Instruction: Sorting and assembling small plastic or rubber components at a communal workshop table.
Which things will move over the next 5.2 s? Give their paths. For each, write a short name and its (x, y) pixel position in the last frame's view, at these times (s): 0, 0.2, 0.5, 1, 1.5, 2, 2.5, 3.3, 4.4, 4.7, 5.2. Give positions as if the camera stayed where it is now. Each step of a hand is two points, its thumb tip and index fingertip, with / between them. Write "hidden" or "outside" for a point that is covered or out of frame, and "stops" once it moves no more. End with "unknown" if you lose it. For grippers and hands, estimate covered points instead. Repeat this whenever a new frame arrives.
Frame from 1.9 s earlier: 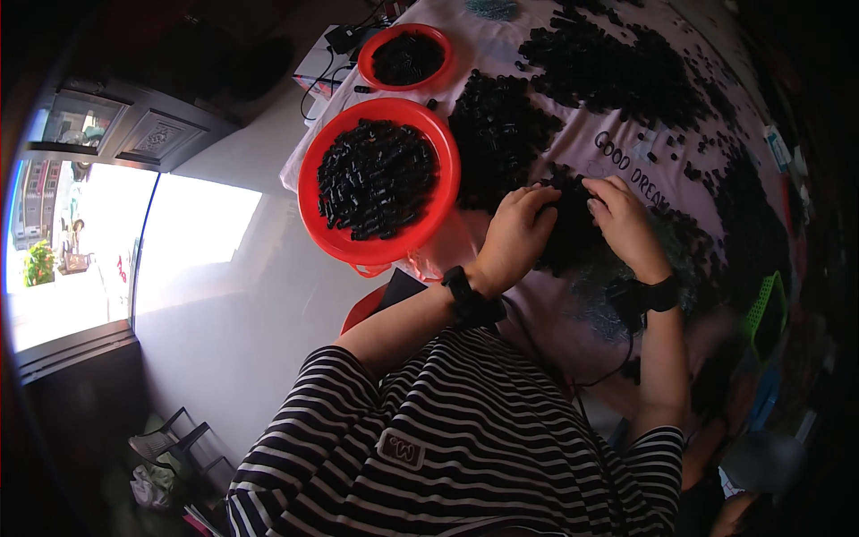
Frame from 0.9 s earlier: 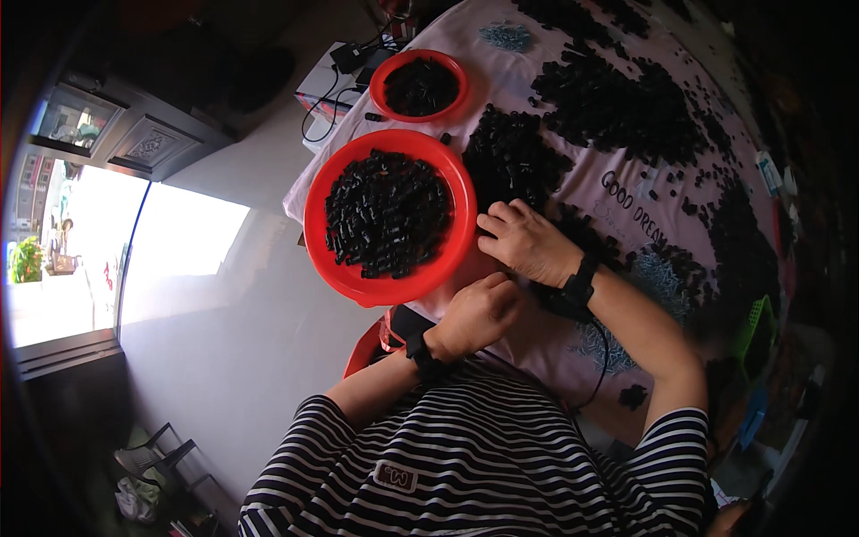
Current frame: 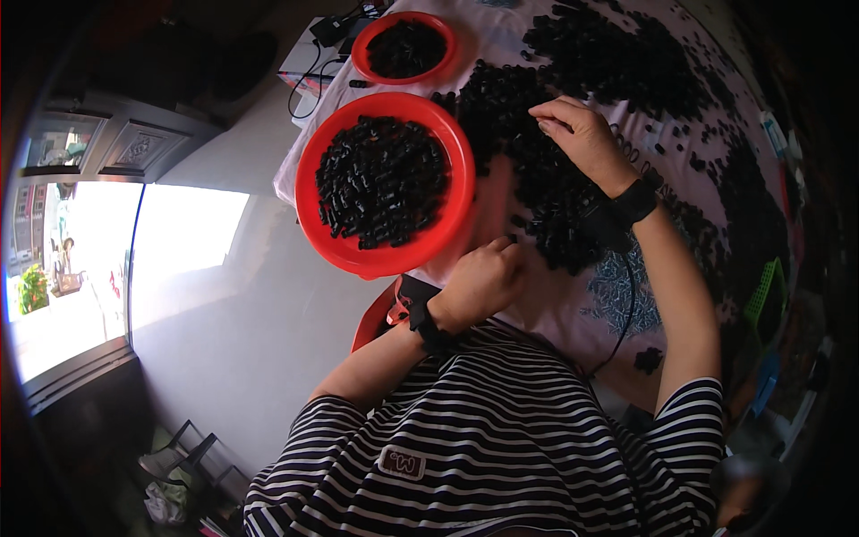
left hand: (520, 275)/(516, 263) (526, 251)/(524, 240) (521, 236)/(520, 227) (527, 220)/(523, 204) (533, 239)/(525, 216) (532, 238)/(532, 218) (526, 238)/(528, 216) (527, 244)/(532, 224) (523, 245)/(529, 226) (519, 245)/(525, 226) (519, 248)/(523, 231)
right hand: (541, 126)/(531, 115) (553, 156)/(549, 147) (538, 151)/(528, 140) (606, 171)/(599, 154) (604, 188)/(598, 168) (683, 179)/(684, 170) (687, 160)/(687, 147) (691, 185)/(689, 180) (638, 183)/(640, 183) (671, 149)/(669, 142) (660, 146)/(650, 129)

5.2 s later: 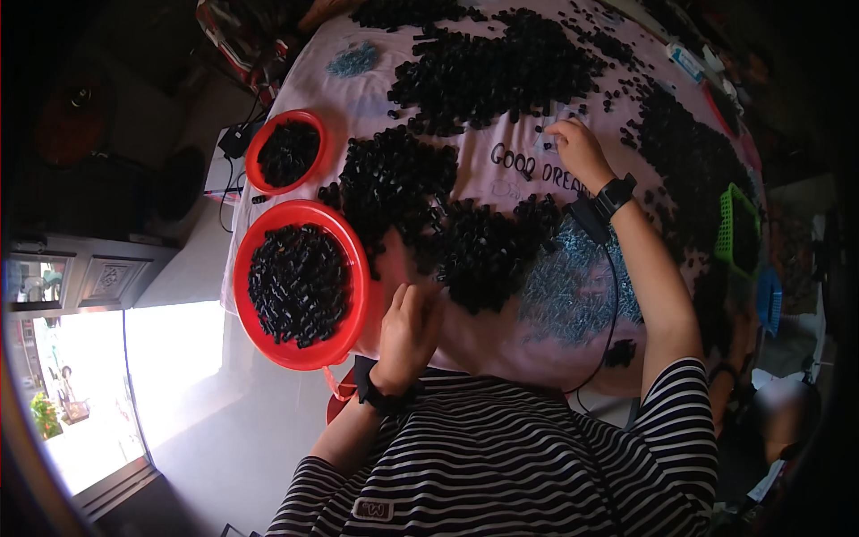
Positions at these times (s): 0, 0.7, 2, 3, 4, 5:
left hand: (437, 304)/(435, 286) (449, 310)/(448, 289) (438, 316)/(431, 296) (470, 302)/(481, 286) (474, 362)/(477, 348) (470, 356)/(474, 348)
right hand: (563, 138)/(547, 126) (566, 178)/(548, 161) (485, 252)/(476, 225) (559, 324)/(557, 311) (589, 292)/(594, 284) (595, 247)/(599, 222)

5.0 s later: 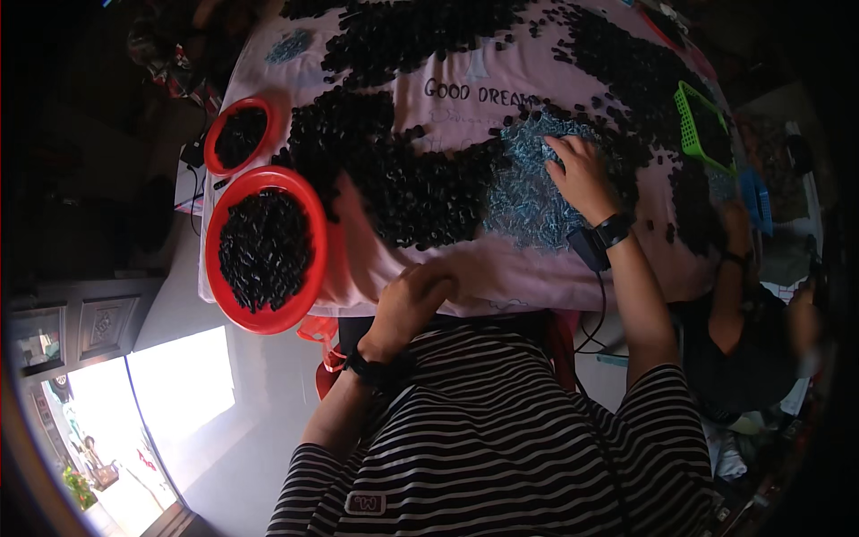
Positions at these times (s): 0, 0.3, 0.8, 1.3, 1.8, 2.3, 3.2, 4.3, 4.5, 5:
right hand: (552, 159)/(549, 133) (562, 147)/(555, 130) (551, 130)/(534, 121) (558, 133)/(539, 126) (551, 144)/(527, 137) (529, 108)/(523, 99) (537, 94)/(531, 94) (565, 130)/(540, 127) (561, 131)/(543, 127) (533, 133)/(531, 127)

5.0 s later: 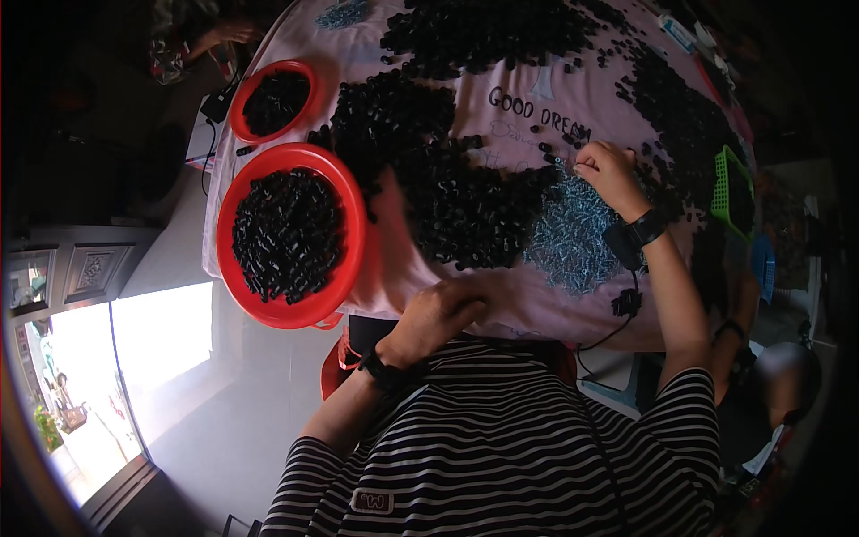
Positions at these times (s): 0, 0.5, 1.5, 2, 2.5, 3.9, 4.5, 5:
left hand: (479, 309)/(484, 295) (479, 308)/(484, 295) (478, 308)/(484, 295) (477, 309)/(482, 299) (477, 306)/(482, 295) (484, 314)/(487, 300) (494, 349)/(502, 336) (485, 353)/(491, 341)
right hand: (582, 165)/(581, 159) (576, 135)/(568, 123) (593, 191)/(570, 177) (609, 182)/(588, 160) (600, 237)/(580, 218) (589, 247)/(585, 234) (578, 265)/(580, 258) (566, 250)/(570, 245)

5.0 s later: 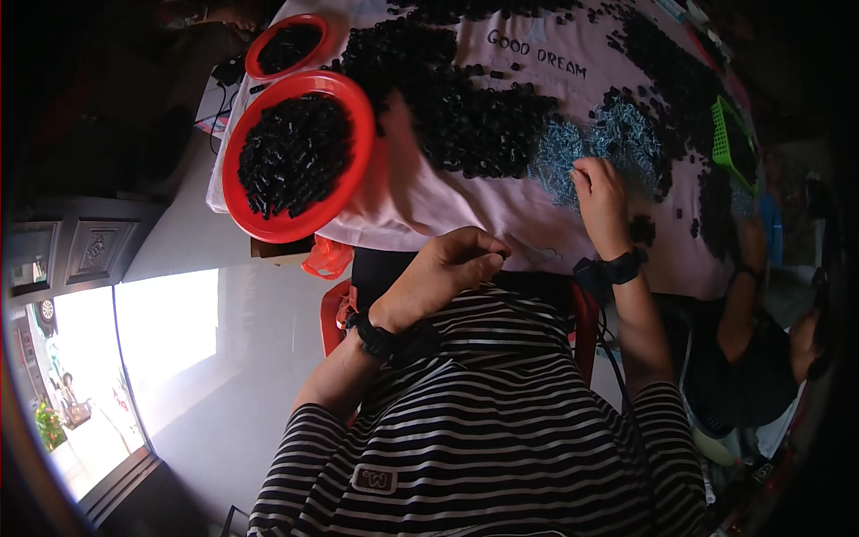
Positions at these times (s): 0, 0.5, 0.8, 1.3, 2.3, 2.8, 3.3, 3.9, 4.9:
small black plastic piece: (505, 255) (504, 262) (500, 254) (503, 249) (480, 244) (486, 262) (493, 247) (501, 251) (491, 243)
small bluish metal spring: hidden hidden hidden hidden hidden hidden (555, 179) (506, 245) (496, 239)
left hand: (500, 262)/(506, 254) (501, 268)/(507, 258) (495, 261)/(503, 253) (494, 252)/(510, 249) (476, 251)/(484, 244) (482, 269)/(490, 260) (487, 252)/(500, 244) (495, 259)/(503, 249) (488, 249)/(496, 245)
right hand: (573, 174)/(577, 168) (577, 134)/(578, 124) (589, 152)/(589, 149) (574, 177)/(571, 177) (559, 191)/(556, 180) (553, 202)/(552, 193) (558, 183)/(557, 180) (512, 238)/(509, 234) (502, 240)/(491, 229)

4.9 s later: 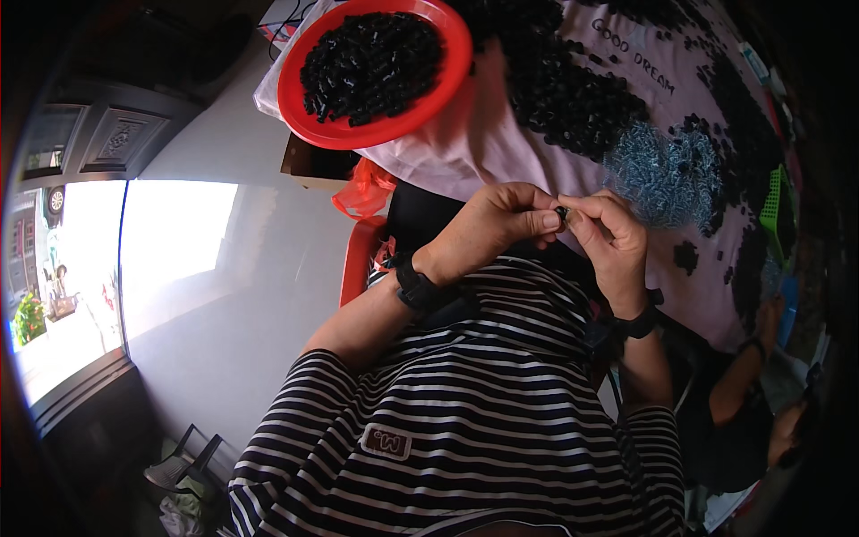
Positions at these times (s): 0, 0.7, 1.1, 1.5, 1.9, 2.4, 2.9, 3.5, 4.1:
small black plastic piece: hidden hidden hidden hidden hidden hidden (569, 150) (607, 189) (584, 213)
right hand: (571, 214)/(565, 199) (571, 215)/(563, 198) (565, 221)/(558, 196) (567, 220)/(560, 194) (562, 145)/(555, 117) (591, 142)/(590, 125) (570, 154)/(572, 143) (611, 187)/(606, 181) (588, 213)/(583, 196)

